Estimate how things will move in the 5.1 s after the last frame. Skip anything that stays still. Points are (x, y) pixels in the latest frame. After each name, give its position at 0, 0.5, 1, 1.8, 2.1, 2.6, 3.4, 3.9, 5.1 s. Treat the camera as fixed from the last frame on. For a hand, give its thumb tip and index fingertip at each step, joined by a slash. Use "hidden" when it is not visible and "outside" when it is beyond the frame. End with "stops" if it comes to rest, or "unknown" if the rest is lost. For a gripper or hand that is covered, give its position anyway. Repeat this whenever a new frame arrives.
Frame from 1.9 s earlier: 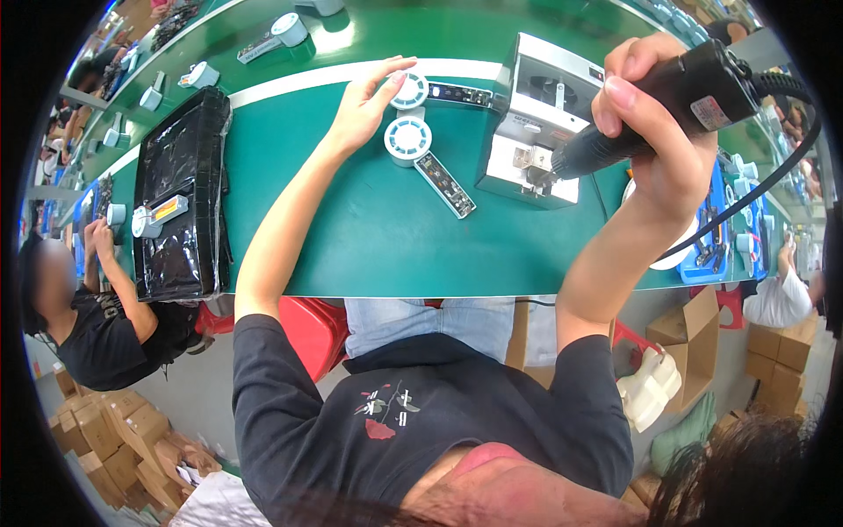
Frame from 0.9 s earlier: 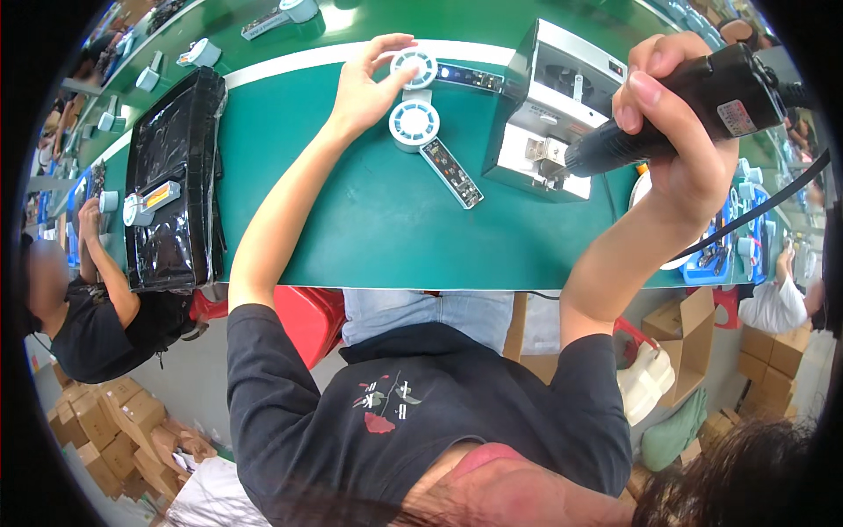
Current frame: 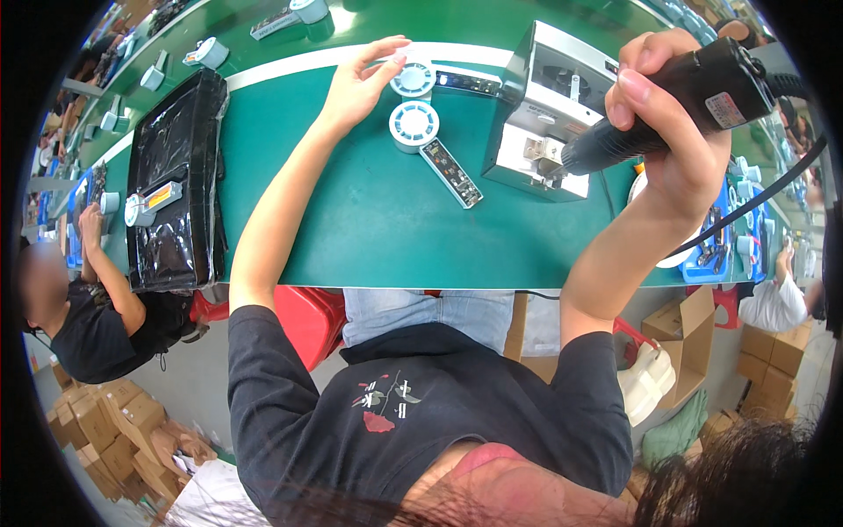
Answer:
black electric screwdriver: (672, 105) (638, 94) (688, 128) (530, 89) (513, 85) (494, 95) (505, 110) (668, 113) (499, 108)
light blue handheld fan with open handle: (429, 145) (429, 146) (444, 166) (445, 169) (443, 169) (443, 171) (441, 170) (412, 146) (408, 147)
left hand: (401, 59)/(405, 45) (440, 146)/(417, 99) (451, 187)/(447, 114) (461, 194)/(447, 111) (461, 193)/(446, 111) (461, 190)/(447, 110) (462, 190)/(446, 110) (434, 159)/(410, 105) (440, 158)/(421, 111)
right hand: (636, 86)/(643, 62) (588, 109)/(601, 83) (674, 116)/(688, 92) (508, 66)/(507, 26) (489, 62)/(486, 24) (484, 67)/(478, 28) (495, 86)/(502, 44) (653, 92)/(655, 69) (444, 154)/(458, 108)

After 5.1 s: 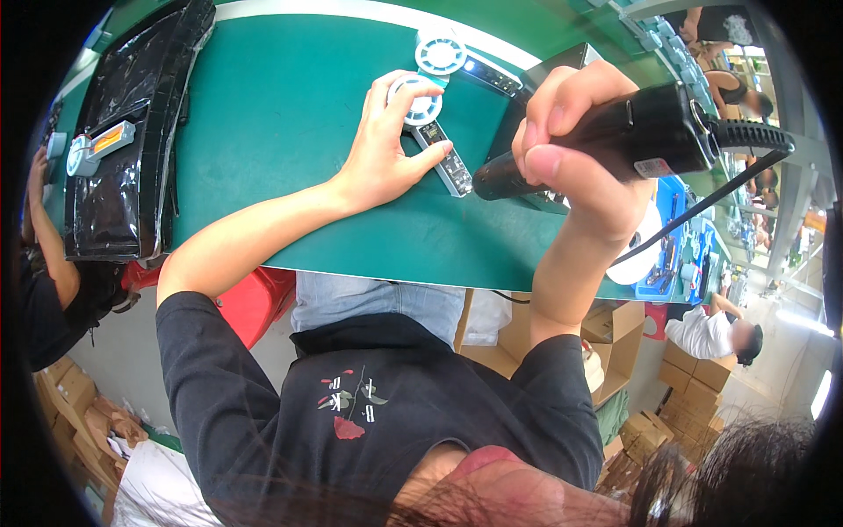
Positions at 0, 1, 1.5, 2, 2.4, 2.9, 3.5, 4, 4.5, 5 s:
black electric screwdriver: (603, 145) (593, 239) (576, 233) (711, 253) (649, 143) (595, 106) (584, 108) (588, 109) (596, 119) (601, 124)
light blue handheld fan with open handle: (428, 129) (418, 130) (417, 133) (453, 129) outside outside outside outside outside hidden
light blue handheld fan with open handle: hidden hidden hidden outside outside outside outside (417, 164) (420, 170) (446, 174)
left hand: (443, 145)/(440, 91) (445, 146)/(446, 94) (446, 145)/(445, 89) (448, 185)/(433, 166) (381, 5)/(393, 11) outside outside (426, 170)/(405, 81) (430, 186)/(445, 110) (452, 181)/(470, 119)
right hand: (526, 165)/(558, 125) (599, 302)/(589, 290) (563, 303)/(556, 282) (696, 327)/(706, 272) (637, 131)/(611, 115) (579, 45)/(570, 64) (570, 49)/(564, 59) (585, 45)/(574, 53) (604, 58)/(579, 51) (608, 64)/(587, 60)

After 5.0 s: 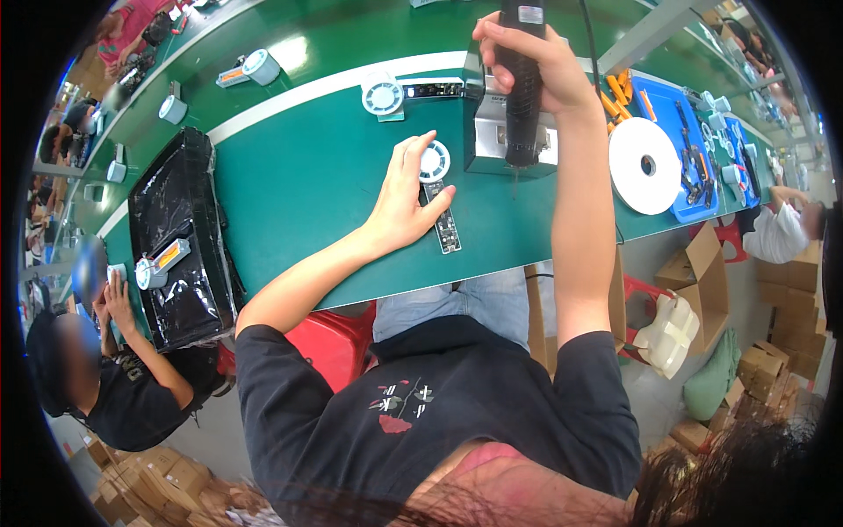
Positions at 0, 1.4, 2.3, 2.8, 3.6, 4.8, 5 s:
black electric screwdriver: (523, 79) (545, 79) (523, 122) (496, 119) (528, 120) (547, 215) (539, 216)
right hand: (490, 28)/(479, 35) (546, 21)/(539, 23) (494, 64)/(514, 63) (458, 69)/(482, 66) (508, 80)/(512, 62) (556, 187)/(563, 163) (541, 189)/(550, 164)

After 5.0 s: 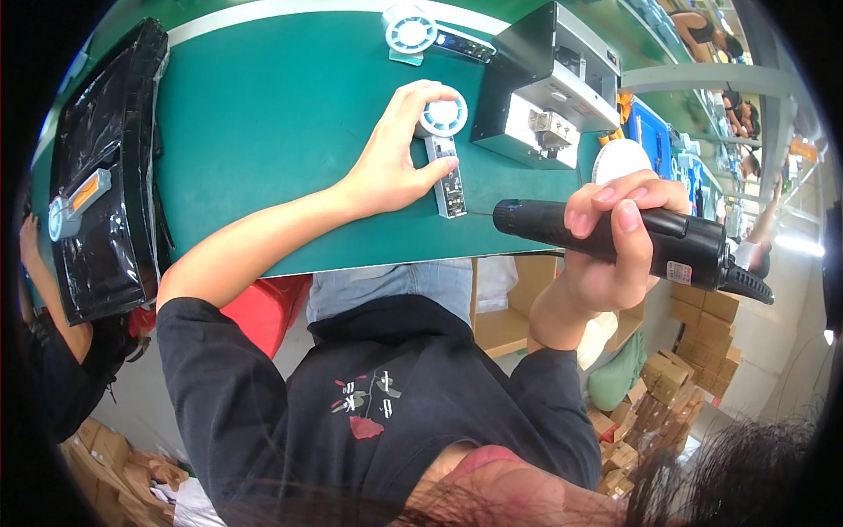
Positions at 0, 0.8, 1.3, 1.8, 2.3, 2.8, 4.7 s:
black electric screwdriver: (613, 233) (604, 240) (600, 250) (595, 262) (603, 237) (674, 155) (577, 261)
right hand: (627, 210)/(636, 189) (591, 226)/(627, 215) (586, 295)/(609, 266) (581, 317)/(597, 308) (586, 277)/(613, 253) (693, 121)/(698, 126) (545, 256)/(592, 242)

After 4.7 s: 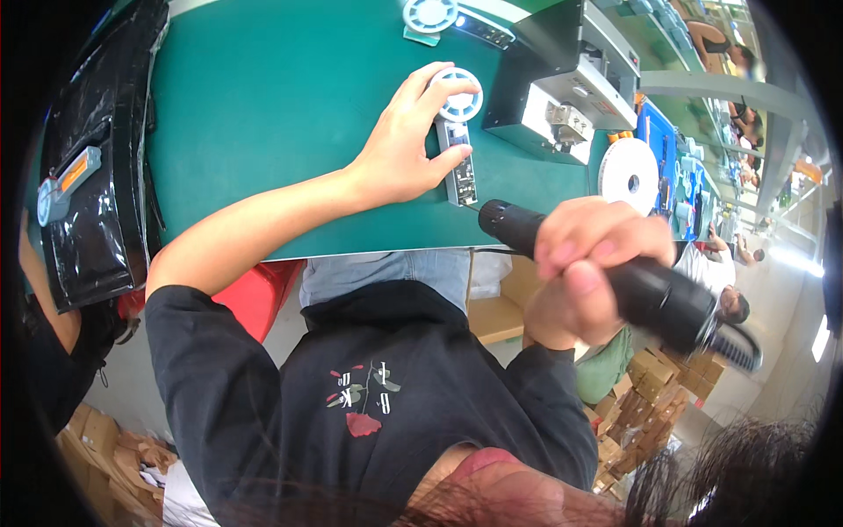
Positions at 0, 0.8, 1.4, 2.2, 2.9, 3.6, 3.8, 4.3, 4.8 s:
black electric screwdriver: (599, 267) (663, 184) (622, 122) (606, 119) (618, 105) (735, 156) (758, 156) (683, 47) (672, 41)
light blue handheld fan with open handle: (454, 126) (451, 125) (456, 127) (455, 126) (455, 125) (435, 132) (429, 144) outside hidden
left hand: (460, 149)/(473, 90) (458, 149)/(465, 81) (462, 150)/(471, 82) (465, 148)/(470, 72) (463, 148)/(464, 71) (447, 145)/(454, 82) (439, 136)/(459, 79) unknown
right hand: (567, 259)/(616, 249) (679, 141)/(694, 139) (604, 57)/(645, 56) (547, 79)/(597, 53) (548, 87)/(574, 30) (757, 116)/(761, 121) (774, 114)/(778, 129) (709, 2)/(682, 1) (729, 50)/(689, 2)

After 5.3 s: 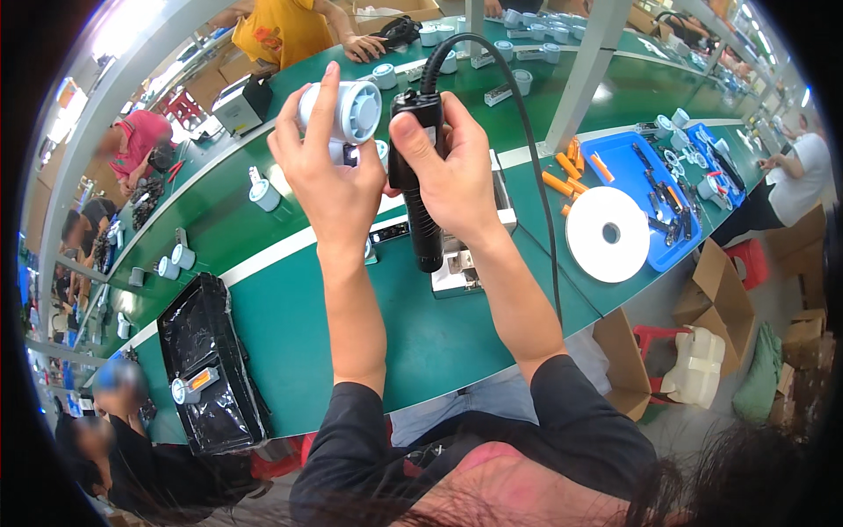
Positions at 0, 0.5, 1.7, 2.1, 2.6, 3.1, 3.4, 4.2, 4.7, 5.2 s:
black electric screwdriver: (419, 178) (426, 186) (437, 188) (464, 177) (473, 172) (484, 163) (478, 166) (457, 158) (489, 159) (505, 163)
light blue handheld fan with open handle: (342, 124) (349, 132) (369, 135) (393, 140) (409, 145) (405, 155) (402, 158) (467, 88) (359, 93) (448, 54)
left hand: (360, 134)/(341, 66) (375, 144)/(369, 72) (404, 148)/(401, 77) (409, 164)/(433, 91) (418, 168)/(443, 100) (413, 177)/(441, 112) (410, 178)/(437, 117) (384, 115)/(415, 47) (355, 111)/(358, 86) (391, 143)/(414, 106)
right hand: (397, 114)/(395, 128) (463, 92)/(417, 135) (442, 101)/(431, 113) (484, 77)/(471, 95) (496, 74)/(484, 94) (543, 72)/(514, 96) (539, 73)/(510, 95) (454, 84)/(478, 88) (545, 77)/(524, 79) (552, 83)/(532, 84)

